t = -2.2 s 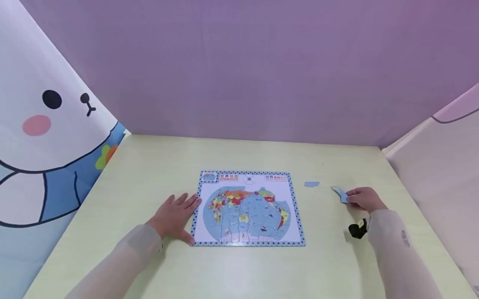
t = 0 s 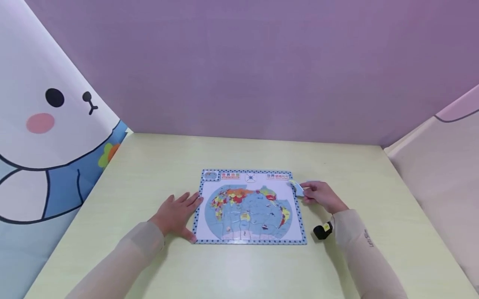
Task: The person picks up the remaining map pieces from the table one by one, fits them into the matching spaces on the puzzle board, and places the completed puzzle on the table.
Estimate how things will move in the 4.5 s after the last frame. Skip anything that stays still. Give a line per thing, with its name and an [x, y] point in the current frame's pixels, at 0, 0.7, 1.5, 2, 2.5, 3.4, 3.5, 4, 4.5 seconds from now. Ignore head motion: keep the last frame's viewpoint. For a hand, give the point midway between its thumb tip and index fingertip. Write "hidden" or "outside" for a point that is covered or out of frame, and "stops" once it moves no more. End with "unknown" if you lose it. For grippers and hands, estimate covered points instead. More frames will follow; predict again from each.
curved blue map puzzle piece: [298, 189] [290, 189] [280, 190] [279, 192] stops
right hand: [302, 190] [293, 189] [283, 191] stops

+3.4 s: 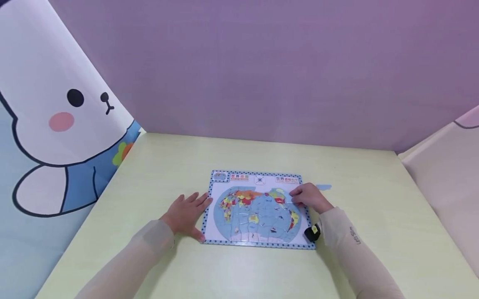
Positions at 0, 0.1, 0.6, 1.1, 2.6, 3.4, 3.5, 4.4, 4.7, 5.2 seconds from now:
small oblong blue puzzle piece: [324, 187] [324, 187] [324, 187] [324, 187] [322, 187] [325, 194] [325, 194] [286, 181] [276, 184] [262, 188]
right hand: [289, 198] [289, 198] [288, 199] [288, 196] [319, 188] [321, 193] [321, 193] [283, 180] [273, 182] [257, 186]

